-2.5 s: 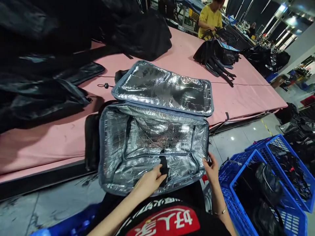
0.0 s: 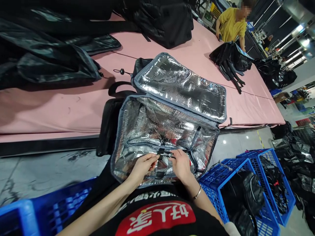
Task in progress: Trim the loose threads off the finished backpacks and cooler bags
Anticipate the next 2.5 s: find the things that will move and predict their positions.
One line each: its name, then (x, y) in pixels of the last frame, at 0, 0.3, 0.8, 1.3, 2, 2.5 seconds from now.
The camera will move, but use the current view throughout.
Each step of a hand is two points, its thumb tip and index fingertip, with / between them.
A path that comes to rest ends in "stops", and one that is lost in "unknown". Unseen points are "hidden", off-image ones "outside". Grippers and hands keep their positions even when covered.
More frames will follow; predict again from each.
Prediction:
black thread snips with red tag: (169, 155) (168, 153) (170, 154) (171, 153) (175, 161) (173, 162)
left hand: (162, 155)/(155, 162) (162, 155)/(155, 164) (163, 156)/(155, 164) (165, 160)/(163, 159) stops
right hand: (171, 158)/(169, 152) (171, 156)/(168, 152) (171, 158)/(169, 153) (163, 155)/(165, 156) (175, 162)/(174, 161) (169, 165)/(169, 163)

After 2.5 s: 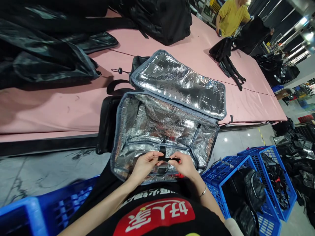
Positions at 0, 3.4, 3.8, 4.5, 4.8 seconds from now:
black cooler bag with silver lining: (166, 121) (142, 122) (143, 125) (141, 127) (139, 126)
black thread snips with red tag: (173, 159) (209, 143) (187, 113) (170, 105) (176, 101)
right hand: (169, 162)/(169, 161) (205, 140)/(202, 136) (188, 114)/(181, 107) (167, 106)/(169, 108) (176, 105)/(176, 100)

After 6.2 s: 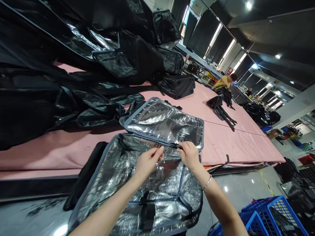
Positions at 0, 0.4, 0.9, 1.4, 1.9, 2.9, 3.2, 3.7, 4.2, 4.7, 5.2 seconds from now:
black thread snips with red tag: (177, 146) (168, 144) (168, 142) (170, 141) (174, 144) (176, 151) (169, 157) (164, 154) (160, 152) (165, 153) (167, 153)
left hand: (163, 149)/(160, 156) (154, 145)/(153, 147) (154, 147)/(153, 150) (156, 147)/(156, 146) (160, 151)/(159, 155) (160, 157)/(155, 162) (159, 143)/(157, 149) (157, 146)/(155, 151) stops
right hand: (179, 148)/(178, 145) (168, 145)/(166, 144) (166, 143)/(164, 143) (165, 143)/(165, 144) (176, 145)/(176, 143) (179, 151)/(175, 147) (179, 156)/(172, 154) (163, 157)/(165, 153) (159, 155)/(160, 154) (164, 154)/(164, 153) (166, 154)/(167, 154)

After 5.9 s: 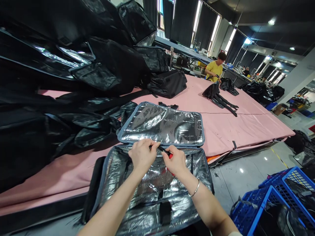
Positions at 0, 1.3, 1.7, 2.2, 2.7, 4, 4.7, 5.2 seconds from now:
black thread snips with red tag: (165, 152) (182, 156) (180, 153) (190, 150) (197, 149) (201, 155) (204, 154) (196, 153)
left hand: (157, 143)/(156, 148) (172, 149)/(173, 154) (172, 150)/(172, 154) (171, 149)/(173, 153) (187, 149)/(187, 150) (191, 144)/(187, 150) (183, 147)/(182, 150) (181, 153)/(182, 156)
right hand: (163, 154)/(165, 153) (181, 158)/(183, 156) (179, 154)/(180, 154) (190, 150)/(189, 152) (194, 149)/(194, 150) (198, 155)/(199, 155) (199, 153)/(200, 155) (191, 153)/(193, 156)

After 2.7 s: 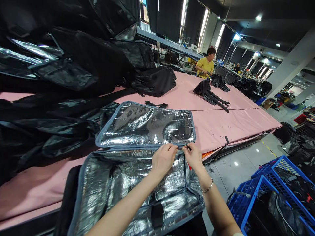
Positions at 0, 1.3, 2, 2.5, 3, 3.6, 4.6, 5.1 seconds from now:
black cooler bag with silver lining: (140, 169) (139, 166) (140, 166) (141, 166) (141, 166) (138, 163) (142, 160) (143, 159)
black thread snips with red tag: (188, 148) (191, 154) (194, 153) (186, 152) (199, 149) (197, 151) (201, 160) (201, 157)
left hand: (176, 149)/(177, 149) (181, 143)/(177, 150) (172, 147)/(171, 151) (170, 154)/(172, 157) (173, 154)/(174, 155) (188, 151)/(189, 149) (189, 151)/(187, 156) (189, 150)/(186, 155)
right hand: (184, 148)/(184, 149) (188, 154)/(190, 153) (190, 152)/(191, 154) (181, 153)/(183, 156) (193, 146)/(192, 147) (193, 153)/(193, 149) (200, 161)/(200, 163) (200, 157)/(200, 160)

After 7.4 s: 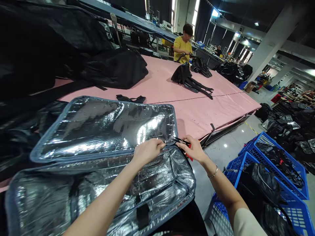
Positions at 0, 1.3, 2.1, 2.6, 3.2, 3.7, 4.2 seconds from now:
black cooler bag with silver lining: (106, 165) (105, 165) (101, 167) (117, 170) (120, 169) (123, 168) (126, 167)
black thread snips with red tag: (182, 142) (192, 149) (200, 178) (201, 177) (201, 177) (202, 172) (203, 172)
left hand: (163, 143)/(161, 150) (163, 144)/(163, 148) (103, 210)/(110, 207) unknown
right hand: (178, 146)/(179, 143) (187, 153)/(189, 151) (195, 182)/(199, 185) (196, 181)/(197, 181) (196, 180)/(197, 183) (198, 175)/(200, 178) (198, 174)/(201, 177)

